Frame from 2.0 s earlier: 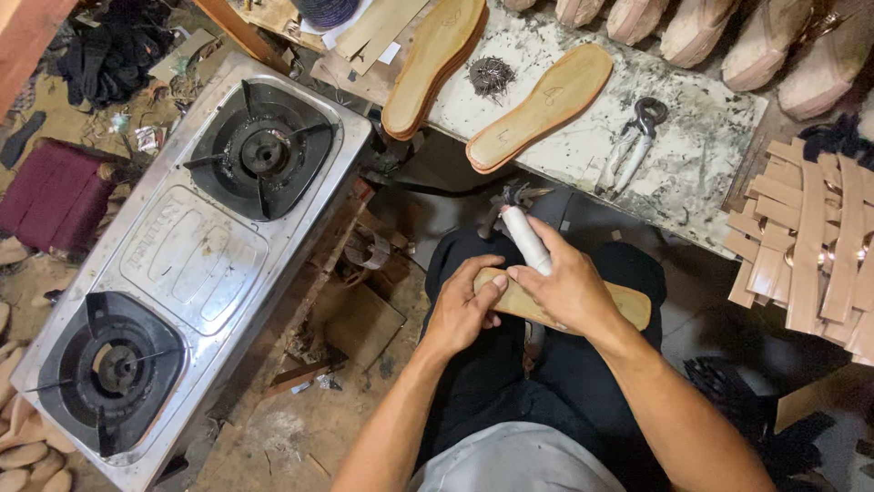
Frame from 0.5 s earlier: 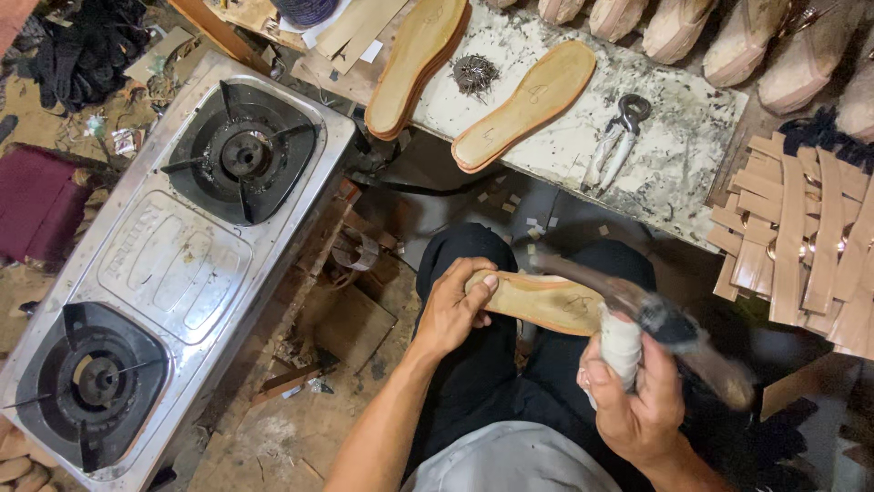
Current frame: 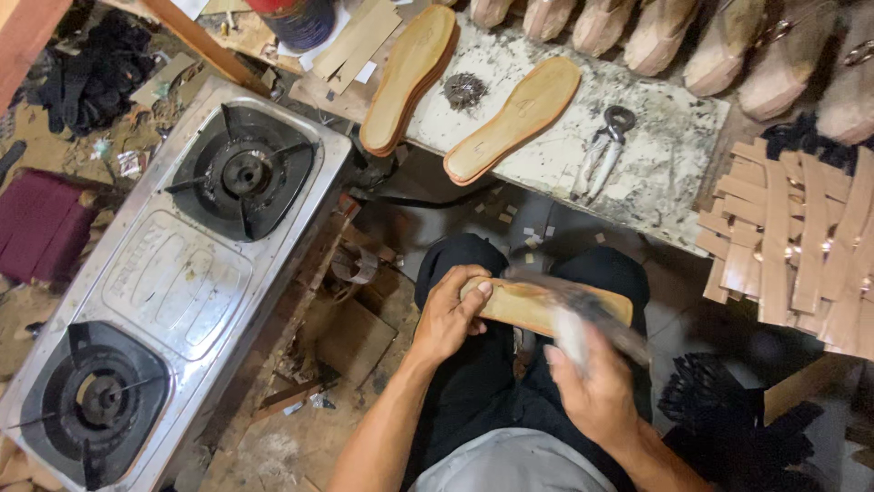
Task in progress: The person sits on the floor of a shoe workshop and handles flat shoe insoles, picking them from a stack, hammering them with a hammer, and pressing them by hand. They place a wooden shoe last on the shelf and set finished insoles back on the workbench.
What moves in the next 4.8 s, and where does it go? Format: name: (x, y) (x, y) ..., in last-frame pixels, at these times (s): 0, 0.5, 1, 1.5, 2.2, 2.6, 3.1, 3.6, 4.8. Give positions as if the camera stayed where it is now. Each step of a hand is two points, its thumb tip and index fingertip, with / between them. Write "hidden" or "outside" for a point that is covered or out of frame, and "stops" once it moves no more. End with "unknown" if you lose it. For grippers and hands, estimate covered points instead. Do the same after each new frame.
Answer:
hammer with white-wrapped handle: (578, 325) (615, 432) (592, 415) stops
wooden last with tan insole attached: (544, 306) (545, 323) (571, 378) (551, 406) (492, 363) (483, 348) (497, 348) (494, 341) (530, 374)
left hand: (484, 284)/(488, 279) (478, 305)/(481, 290) (495, 383)/(494, 359) (554, 397)/(558, 346) (479, 315)/(489, 300) (473, 303)/(483, 288) (489, 301)/(497, 288) (486, 297)/(496, 283) (552, 330)/(549, 301)
right hand: (548, 355)/(565, 315) (622, 463)/(634, 428) (634, 390)/(637, 358) (562, 405)/(568, 355) (512, 219)/(518, 191) (453, 107)/(451, 90) (456, 108)/(455, 91) (448, 109)/(451, 98) (600, 294)/(591, 280)

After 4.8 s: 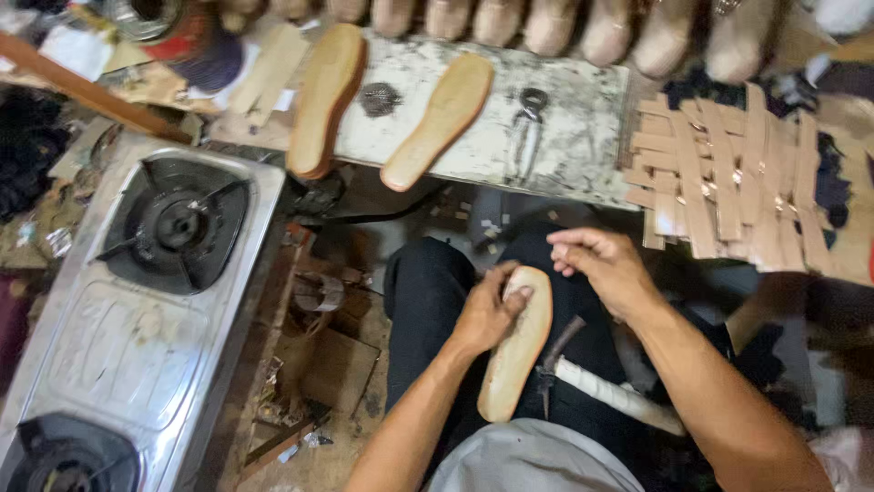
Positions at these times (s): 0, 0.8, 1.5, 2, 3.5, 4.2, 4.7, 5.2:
hammer with white-wrapped handle: (601, 387) (601, 387) (582, 375) (589, 337) (596, 137) (613, 155) stops
wooden last with tan insole attached: (516, 342) (524, 346) (516, 342) (522, 345) (509, 280) outside outside outside
left hand: (527, 294)/(519, 269) (535, 313)/(537, 299) (525, 306)/(525, 297) (536, 307)/(532, 302) (542, 307)/(496, 229) outside outside outside
right hand: (563, 251)/(552, 240) (542, 312)/(550, 305) (590, 404)/(588, 357) (590, 362)/(592, 340) (610, 169)/(613, 134) (537, 240)/(528, 228) unknown

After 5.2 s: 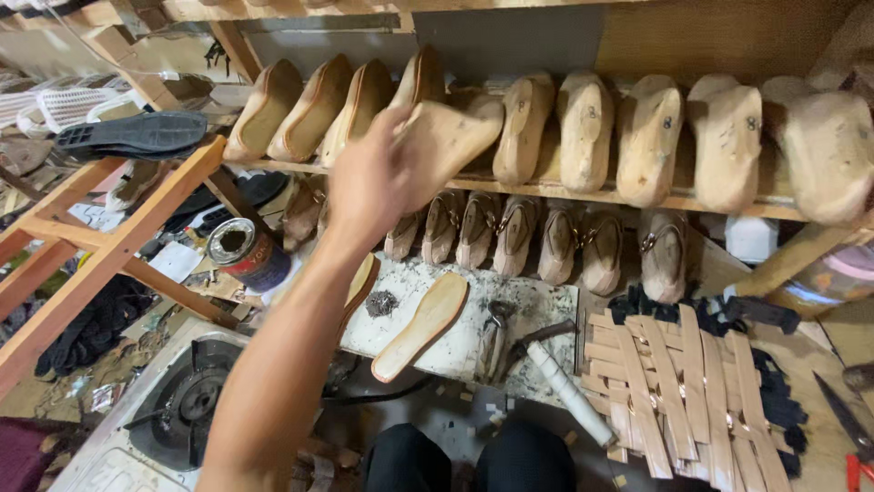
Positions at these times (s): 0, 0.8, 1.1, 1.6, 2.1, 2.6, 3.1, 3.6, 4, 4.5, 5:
wooden shoe last: (444, 144) outside outside outside outside outside outside outside outside outside outside
tan insole with orange edge: (361, 283) (361, 283) (344, 296) outside outside outside outside outside outside outside outside
left hand: (411, 154)/(403, 114) (296, 395)/(282, 375) (302, 353)/(289, 345) outside outside outside outside outside outside outside outside
right hand: (489, 485)/(486, 475) outside outside outside outside outside outside outside outside outside outside

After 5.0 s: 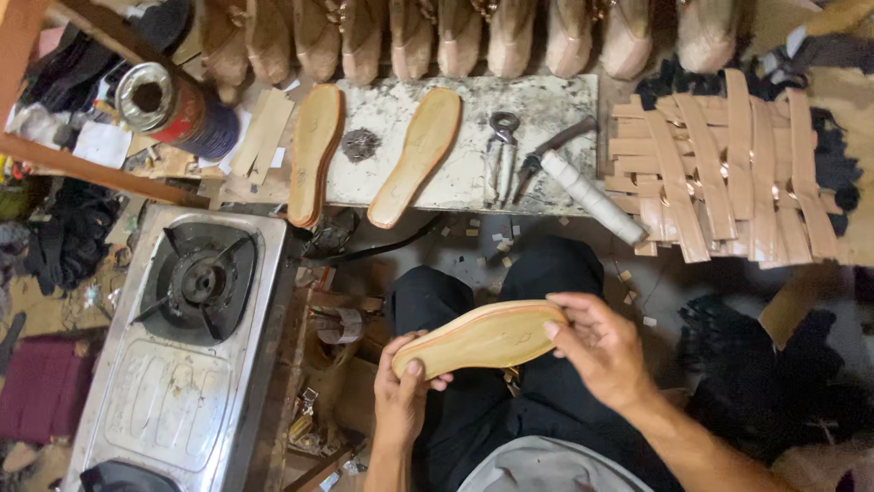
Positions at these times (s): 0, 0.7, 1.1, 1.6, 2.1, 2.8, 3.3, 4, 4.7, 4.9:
hammer with white-wrapped handle: (583, 189) (583, 189) (583, 189) (583, 189) (583, 189) (556, 167) (537, 271) (540, 337) (592, 413) (581, 413)
wooden shoe last: (483, 336) (508, 299) (498, 299) (496, 303) (506, 302) (507, 304) (500, 304) (507, 303) (527, 320) (546, 337)
tan insole with orange edge: (483, 342) (483, 303) (463, 304) (470, 304) (479, 307) (482, 308) (478, 307) (485, 306) (518, 335) (541, 356)
left hand: (416, 360)/(414, 336) (428, 312)/(422, 295) (411, 309)/(407, 294) (425, 311)/(421, 296) (428, 313)/(425, 299) (425, 315)/(422, 301) (431, 309)/(429, 298) (433, 311)/(430, 299) (443, 357)/(442, 336) (463, 384)/(462, 359)
right hand: (551, 328)/(552, 302) (361, 173)/(356, 166) (337, 158)/(333, 149) (433, 292)/(438, 291) (432, 295)/(434, 291) (509, 215)/(514, 190) (518, 307)/(520, 283) (519, 360)/(510, 334) (612, 409)/(623, 363) (600, 361)/(604, 319)

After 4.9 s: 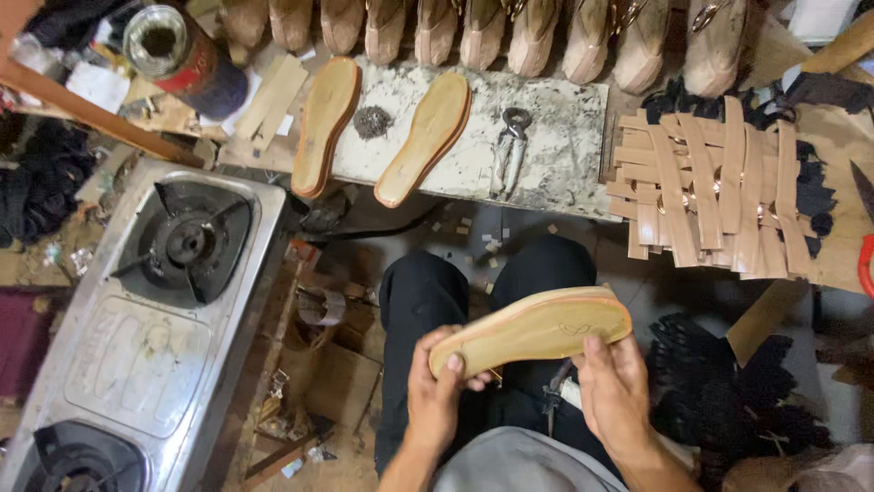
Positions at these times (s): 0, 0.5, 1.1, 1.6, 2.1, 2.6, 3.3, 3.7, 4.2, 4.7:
hammer with white-wrapped handle: (568, 391) (568, 391) (568, 391) (568, 391) (568, 391) (568, 391) (568, 391) (568, 391) (604, 413) (553, 360)
wooden shoe last: (533, 325) (493, 363) (443, 345) (435, 323) (431, 310) (467, 330) (505, 366) (500, 369) (511, 375) (508, 374)
tan insole with orange edge: (533, 335) (493, 371) (443, 345) (435, 323) (431, 310) (467, 330) (505, 364) (500, 368) (511, 374) (508, 373)
left hand: (455, 356)/(454, 334) (487, 362)/(487, 318) (415, 301)/(430, 287) (412, 283)/(425, 268) (414, 277)/(427, 264) (466, 283)/(470, 267) (513, 328)/(511, 303) (506, 331)/(508, 324) (516, 337)/(516, 330) (513, 335)/(511, 327)
right hand: (589, 342)/(594, 306) (504, 364)/(505, 319) (446, 240)/(443, 220) (352, 108)/(350, 99) (349, 80)/(353, 80) (440, 180)/(439, 183) (528, 314)/(528, 315) (527, 340)/(535, 330) (584, 416)/(586, 401) (551, 381)/(554, 340)

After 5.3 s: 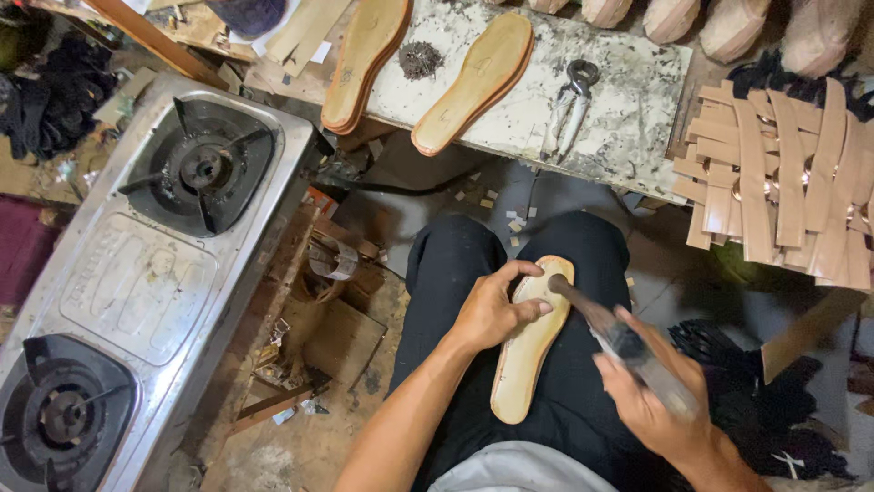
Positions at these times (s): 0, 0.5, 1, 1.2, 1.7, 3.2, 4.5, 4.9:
hammer with white-wrapped handle: (624, 344) (608, 348) (616, 401) (601, 344) (600, 357) (630, 169) (623, 151) (623, 151)
wooden shoe last: (530, 342) (526, 336) (527, 342) (527, 342) (525, 343) (525, 344) outside outside
tan insole with orange edge: (530, 340) (526, 335) (527, 341) (527, 341) (525, 341) (525, 344) outside outside
left hand: (546, 310)/(537, 276) (544, 304)/(537, 289) (541, 308)/(534, 283) (544, 309)/(535, 285) (545, 311)/(539, 291) (534, 322)/(526, 275) (456, 264)/(455, 251) (430, 257)/(427, 249)
right hand: (603, 363)/(624, 314) (600, 367)/(617, 322) (591, 388)/(602, 358) (592, 357)/(605, 317) (590, 372)/(605, 327) (626, 192)/(623, 153) outside outside

